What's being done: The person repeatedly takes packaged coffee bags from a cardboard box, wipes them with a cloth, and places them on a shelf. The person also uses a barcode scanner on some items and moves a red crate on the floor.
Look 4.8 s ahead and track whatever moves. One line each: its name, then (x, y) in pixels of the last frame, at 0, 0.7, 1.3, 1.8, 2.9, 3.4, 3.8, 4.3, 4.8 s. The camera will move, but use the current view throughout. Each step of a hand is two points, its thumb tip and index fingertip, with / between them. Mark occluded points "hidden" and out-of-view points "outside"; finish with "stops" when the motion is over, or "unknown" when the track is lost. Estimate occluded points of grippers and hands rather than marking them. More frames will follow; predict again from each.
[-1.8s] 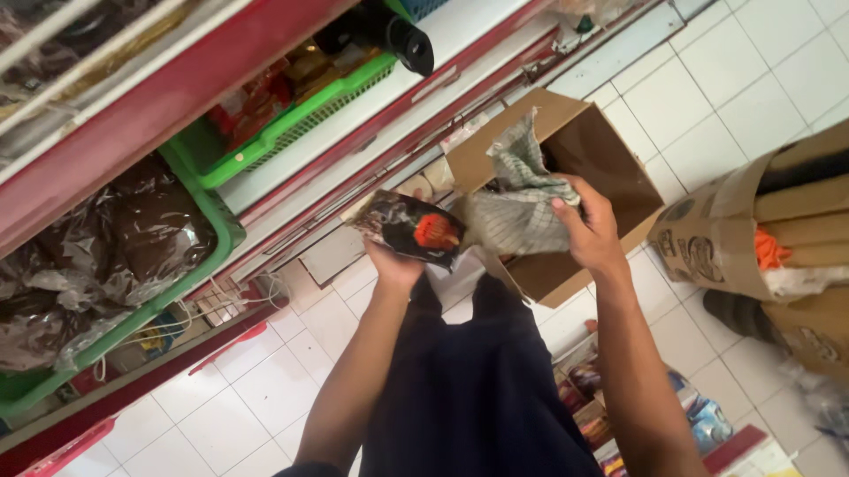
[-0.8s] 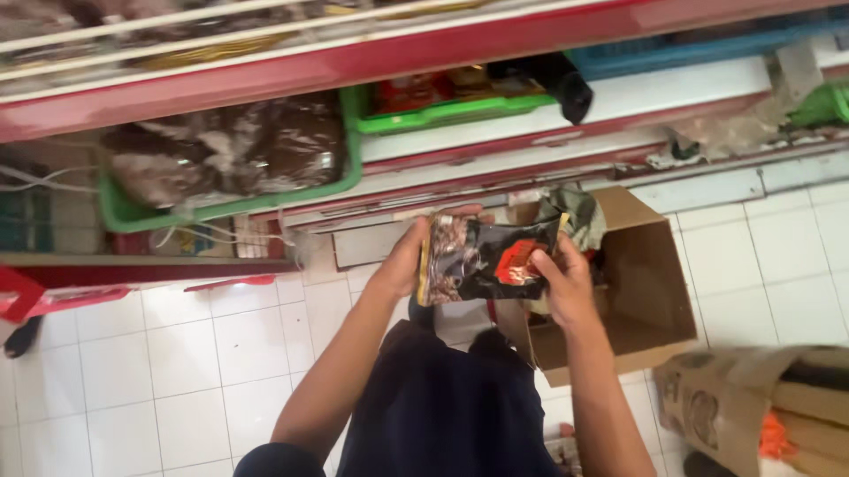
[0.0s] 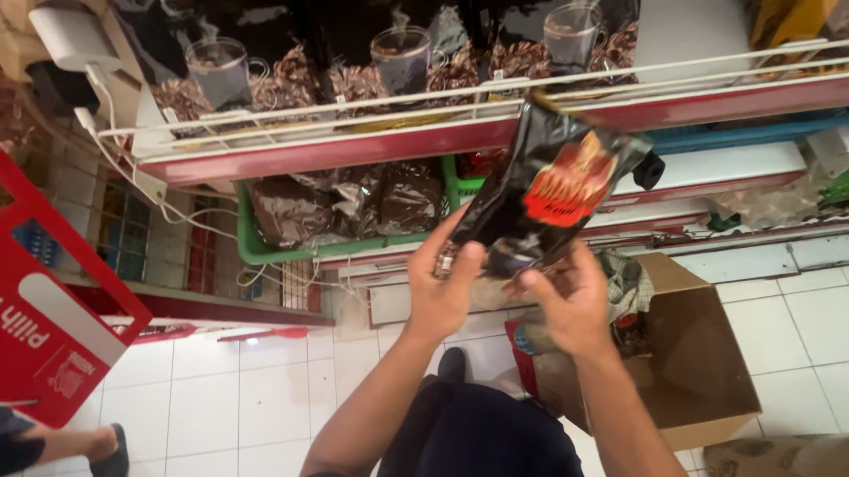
black Mayor coffee bag: (547, 192) (591, 18) (575, 12) (571, 12) hidden hidden hidden hidden hidden
black Mayor coffee bag: hidden hidden hidden hidden (603, 353) (603, 353) (588, 356) (592, 355) (679, 328)
left hand: (478, 246)/(472, 206) (544, 117)/(539, 96) (547, 94)/(537, 58) (542, 98)/(520, 52) (641, 356)/(642, 352) (642, 338)/(652, 335) (628, 325)/(628, 315) (641, 333)/(641, 325) (666, 364)/(661, 324)
right hand: (526, 274)/(535, 245) (640, 92)/(679, 81) (619, 69)/(622, 63) (579, 86)/(603, 40) (626, 366)/(624, 368) (630, 346)/(637, 345) (596, 332)/(599, 321) (613, 346)/(618, 335) (691, 363)/(690, 345)

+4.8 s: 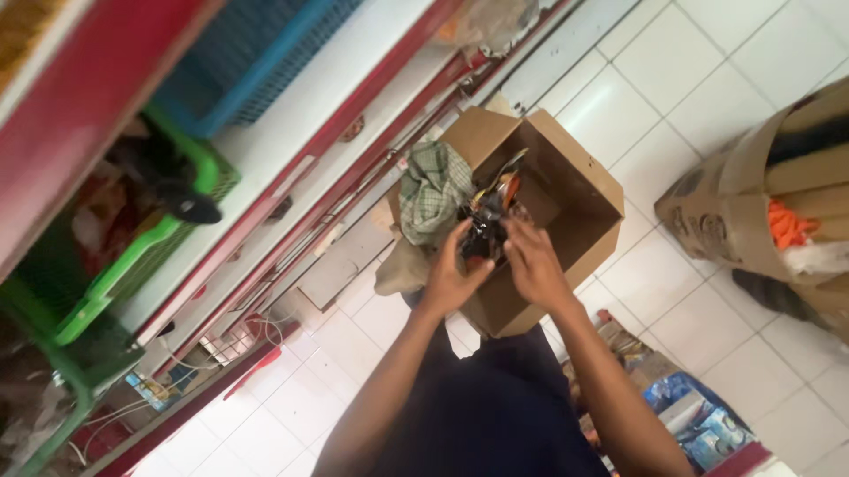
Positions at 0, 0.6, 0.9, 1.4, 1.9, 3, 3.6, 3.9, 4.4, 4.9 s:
black Mayor coffee bag: (491, 212) (424, 281) (423, 281) (371, 284) (396, 266) (329, 292) (303, 295) (317, 299) (303, 299) (330, 293)
green checked cloth: (434, 189) (434, 189) (434, 189) (435, 194) (425, 262) (357, 317) (318, 336) (307, 341) (324, 313) (385, 234)
left hand: (488, 265)/(467, 225) (421, 295)/(417, 279) (391, 285)/(405, 287) (362, 303)/(367, 295) (378, 285)/(382, 270) (298, 315)/(313, 283) (319, 342)/(312, 296) (298, 317)/(323, 295) (279, 311)/(302, 290) (323, 310)/(331, 289)
right hand: (509, 249)/(505, 226) (434, 266)/(449, 233) (439, 255)/(441, 247) (428, 229)/(426, 218) (424, 285)/(436, 255) (364, 350)/(344, 317) (329, 380)/(325, 350) (320, 366)/(322, 328) (360, 347)/(346, 316) (399, 268)/(399, 238)

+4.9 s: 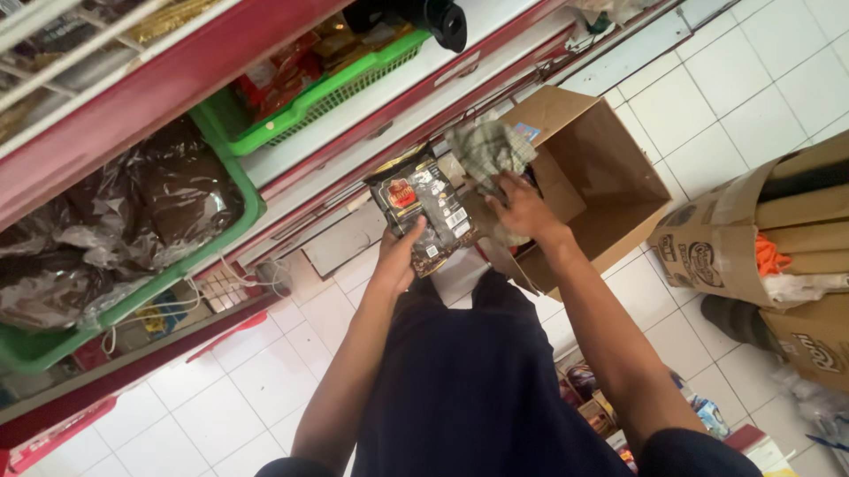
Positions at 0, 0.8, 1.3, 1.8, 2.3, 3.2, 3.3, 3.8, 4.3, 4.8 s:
black Mayor coffee bag: (422, 209) (367, 158) (355, 145) (406, 175) (445, 191) (376, 178) (377, 178) (370, 177) (343, 167) (335, 142)
green checked cloth: (491, 159) (471, 167) stops
black barcode scanner: (435, 19) (435, 19) (431, 19) (511, 115) (548, 170) (486, 238) (483, 237) (504, 225) (466, 95) (429, 27)
left hand: (422, 218)/(421, 206) (397, 190)/(389, 168) (389, 179)/(379, 155) (423, 209)/(411, 185) (455, 233)/(403, 168) (420, 230)/(402, 200) (421, 229)/(405, 201) (416, 226)/(398, 199) (391, 215)/(374, 196) (392, 193)/(372, 172)
right hand: (489, 199)/(492, 172) (473, 66)/(451, 70) (461, 22)/(441, 34) (539, 204)/(510, 157) (502, 207)/(526, 172) (469, 261)/(472, 249) (464, 263)/(465, 246) (489, 237)/(484, 221) (476, 161)/(492, 101) (419, 50)/(436, 3)

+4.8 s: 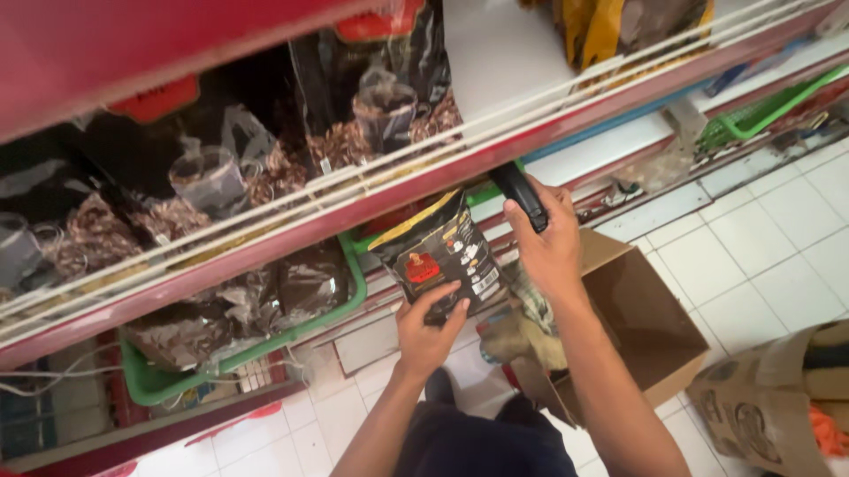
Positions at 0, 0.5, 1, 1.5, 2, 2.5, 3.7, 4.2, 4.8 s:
black Mayor coffee bag: (438, 258) (448, 247) (467, 265) (416, 341) (276, 351) (50, 298) outside outside hidden
left hand: (467, 303)/(455, 284) (475, 292)/(464, 273) (486, 344)/(440, 311) (395, 370)/(380, 340) (306, 410)/(219, 391) (152, 404)/(72, 396) (214, 264)/(147, 235) (210, 254)/(148, 233) (553, 314)/(555, 306)
right hand: (509, 204)/(524, 177) (505, 188)/(523, 161) (486, 314)/(498, 261) (464, 307)/(447, 291) (373, 354)/(366, 326) (244, 345)/(234, 287) (248, 239)/(263, 195) (240, 243)/(253, 190) (570, 288)/(560, 284)

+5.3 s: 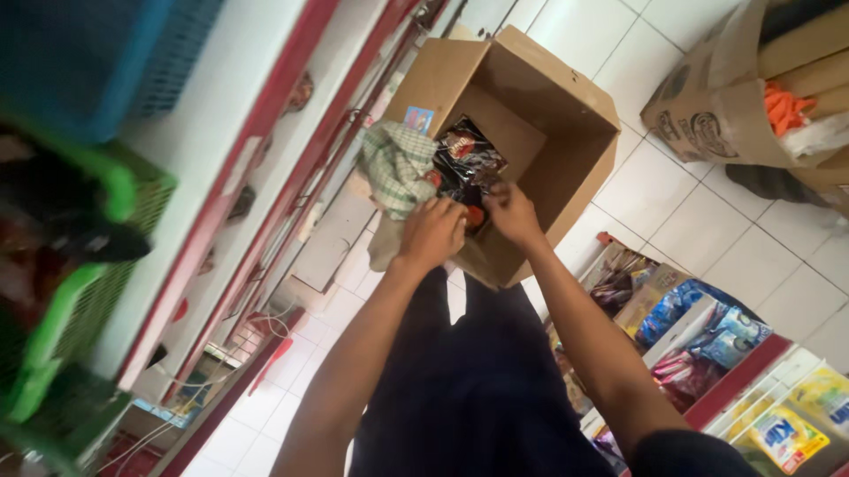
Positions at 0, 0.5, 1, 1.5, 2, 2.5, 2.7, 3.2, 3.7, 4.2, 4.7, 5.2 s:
black Mayor coffee bag: (467, 159) (465, 154) (470, 141) (509, 172) (460, 252) (407, 300) (384, 293) (372, 279) (413, 287) (422, 272) (418, 271) (388, 275)
green checked cloth: (398, 166) (398, 166) (398, 166) (398, 166) (398, 166) (398, 166) (398, 166) (397, 181) (397, 269) (383, 279) (416, 253) (374, 264)
left hand: (463, 221)/(463, 214) (480, 196)/(471, 187) (487, 178)/(483, 171) (496, 178)/(472, 161) (453, 260)/(446, 229) (397, 302)/(396, 281) (381, 295)/(376, 277) (365, 282)/(360, 269) (379, 246)/(398, 223) (407, 249)/(387, 232) (363, 268)/(391, 248) (339, 277)/(366, 253)
right hand: (488, 199)/(497, 191) (487, 186)/(493, 171) (505, 183)/(503, 177) (524, 245)/(519, 229) (482, 240)/(481, 228) (421, 259)/(420, 250) (417, 224)/(419, 216) (415, 163)/(415, 157) (443, 327)/(441, 318) (415, 305)/(428, 243) (450, 253)/(462, 232) (416, 261)/(417, 236)

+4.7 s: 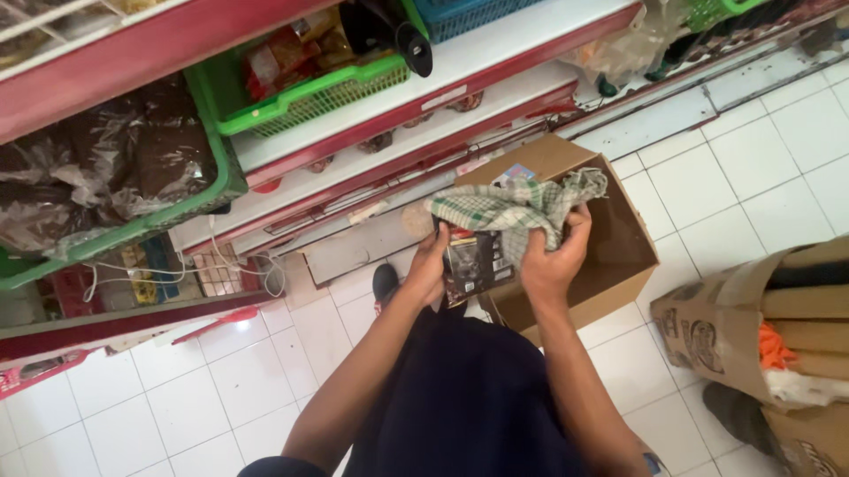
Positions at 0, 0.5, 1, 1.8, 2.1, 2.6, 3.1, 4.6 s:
black Mayor coffee bag: (475, 258) (451, 247) (438, 242) (464, 215) (448, 188) (444, 219) (436, 215) (431, 208)
green checked cloth: (524, 207) (498, 193) (448, 195) (514, 208) (471, 197) (485, 173) (504, 216) (510, 175)
left hand: (442, 227)/(463, 232) (421, 222)/(444, 224) (417, 222)/(440, 210) (425, 185)/(432, 174) (456, 214)/(431, 172) (436, 214)/(446, 213) (413, 210)/(428, 213) (418, 203)/(410, 196)
right hand: (538, 229)/(559, 215) (515, 217)/(535, 194) (453, 211)/(459, 174) (481, 217)/(491, 189) (460, 218)/(471, 197) (455, 223)/(474, 173) (502, 221)/(525, 210) (466, 213)/(467, 196)

